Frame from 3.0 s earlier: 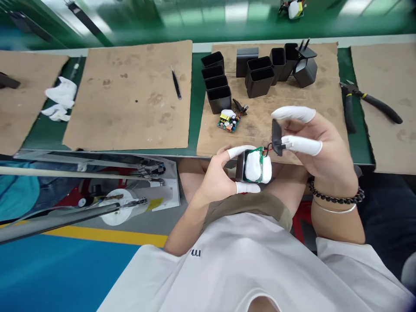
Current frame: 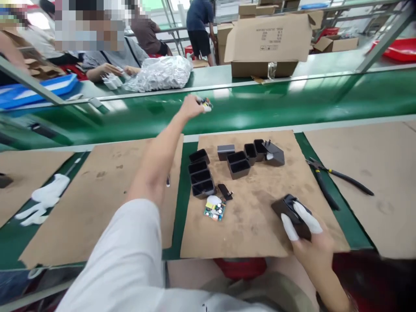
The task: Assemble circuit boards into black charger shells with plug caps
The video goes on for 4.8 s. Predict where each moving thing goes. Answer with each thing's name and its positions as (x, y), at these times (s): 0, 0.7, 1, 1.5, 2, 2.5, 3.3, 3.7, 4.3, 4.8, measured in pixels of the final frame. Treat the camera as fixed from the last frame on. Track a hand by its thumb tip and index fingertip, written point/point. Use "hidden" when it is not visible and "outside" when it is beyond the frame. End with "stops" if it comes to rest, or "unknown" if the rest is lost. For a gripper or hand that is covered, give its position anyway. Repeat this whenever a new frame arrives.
black charger shell: (290, 217) (288, 226) (280, 218) (287, 216) (293, 217) (298, 245) (276, 262) (257, 257) (247, 253) (249, 258)
circuit board with black plug cap: (292, 205) (290, 221) (283, 215) (288, 210) (295, 209) (296, 231) (299, 286) (270, 276) (253, 267) (257, 276)
circuit board with black plug cap: (205, 105) (242, 198) stops
left hand: (209, 112)/(205, 107) (282, 239)/(271, 199) (282, 227)/(275, 200) (283, 223)/(276, 200) (286, 226)/(277, 200) (314, 255)/(292, 213) (263, 240)/(275, 239) (244, 232)/(263, 230) (246, 259)/(242, 260) (257, 272)/(259, 281)
right hand: (284, 215)/(291, 202) (287, 235)/(290, 223) (287, 225)/(282, 210) (292, 217)/(287, 212) (292, 217)/(295, 210) (306, 225)/(286, 215) (323, 283)/(307, 259) (275, 261)/(254, 252) (277, 250)/(249, 254) (278, 256)/(254, 263)

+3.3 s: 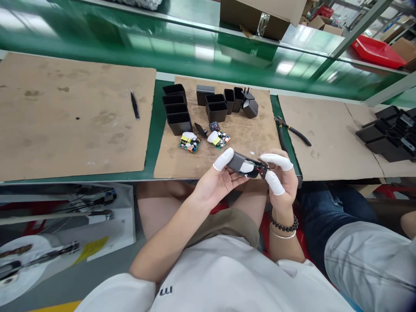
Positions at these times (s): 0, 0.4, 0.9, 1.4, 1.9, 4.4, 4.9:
black charger shell: (239, 163) (226, 155) (218, 148) (219, 153) (229, 151) (206, 50) (206, 50)
circuit board with black plug cap: (252, 168) (233, 163) (220, 157) (222, 162) (231, 157) (213, 50) (213, 50)
left hand: (232, 146)/(241, 158) (217, 140)/(233, 152) (217, 165)/(214, 159) (223, 170)/(225, 170) (214, 168)/(215, 172) unknown
right hand: (267, 172)/(260, 161) (238, 164)/(224, 145) (241, 160)/(220, 148) (241, 163)/(223, 154) (247, 160)/(232, 146) (255, 63)/(255, 52) unknown

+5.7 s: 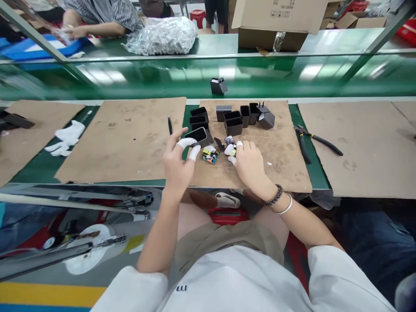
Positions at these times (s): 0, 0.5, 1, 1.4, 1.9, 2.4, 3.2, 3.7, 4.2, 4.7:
circuit board with black plug cap: (231, 151) (246, 157) (254, 173) (251, 171) (267, 161) (272, 161) (268, 173) (264, 184) (265, 180) (255, 186)
black charger shell: (198, 138) (227, 161) (227, 161) (227, 161) (227, 161) (239, 172) (246, 179) (246, 183) (245, 183) (244, 204)
left hand: (196, 147)/(197, 146) (234, 175)/(215, 150) (251, 180)/(256, 174) (248, 179)/(256, 181) (230, 183)/(221, 147) (247, 184)/(229, 173) (244, 188)/(250, 161) (246, 189)/(257, 165) (249, 198)/(253, 163) (249, 212)/(270, 170)
right hand: (234, 158)/(237, 153) (250, 163)/(246, 158) (250, 181)/(252, 160) (245, 182)/(250, 164) (267, 169)/(260, 157) (270, 170)/(264, 154) unknown

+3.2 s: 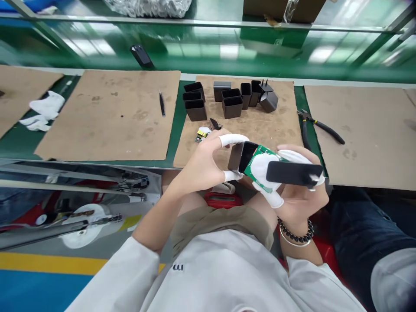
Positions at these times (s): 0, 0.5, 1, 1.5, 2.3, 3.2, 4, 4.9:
circuit board with black plug cap: (265, 156) (261, 165) (263, 159) (249, 166) (264, 167) (254, 156) (246, 158) (239, 177)
black charger shell: (241, 157) (241, 161) (241, 162) (238, 184) (233, 171) (225, 160) (218, 162) (222, 162)
left hand: (240, 170)/(248, 142) (241, 171)/(255, 146) (245, 180)/(251, 145) (243, 195)/(269, 152) (248, 193)/(242, 125) (238, 181)/(222, 108) (231, 180)/(213, 102) (224, 183)/(211, 110)

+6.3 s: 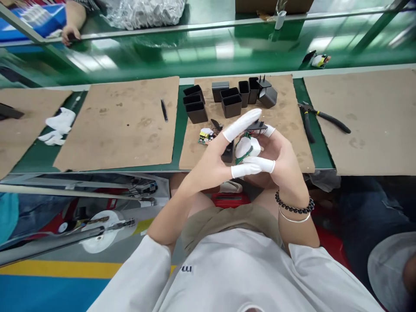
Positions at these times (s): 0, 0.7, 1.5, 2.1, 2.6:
circuit board with black plug cap: (248, 149) (248, 166) (252, 148) (251, 158) (248, 161)
black charger shell: (228, 152) (235, 146) (227, 151) (229, 157) (228, 160)
left hand: (256, 168)/(256, 113) (248, 127)/(254, 128) (243, 169)/(239, 133) (250, 182)/(248, 136) (246, 185)/(247, 141)
right hand: (242, 159)/(250, 127) (259, 178)/(239, 146) (249, 171)/(267, 128) (253, 180)/(272, 137) (255, 181)/(258, 149)

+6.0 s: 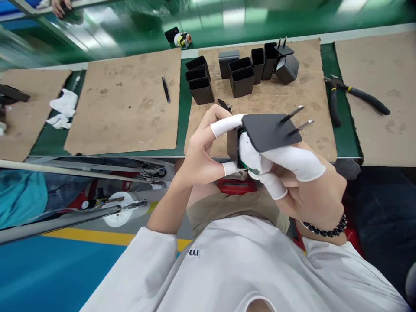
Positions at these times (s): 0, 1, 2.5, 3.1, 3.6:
circuit board with black plug cap: (252, 153) (262, 130) (257, 121) (252, 135) (254, 135)
black charger shell: (235, 146) (253, 138) (257, 126) (249, 138) (249, 138)
circuit board with black plug cap: (181, 39) (181, 39) hidden (241, 115) (241, 115)
left hand: (254, 172)/(253, 126) (267, 148)/(258, 118) unknown
right hand: (259, 166)/(243, 153) (278, 133)/(266, 130) (258, 132)/(249, 118) (260, 143)/(247, 134) (262, 139)/(246, 130)

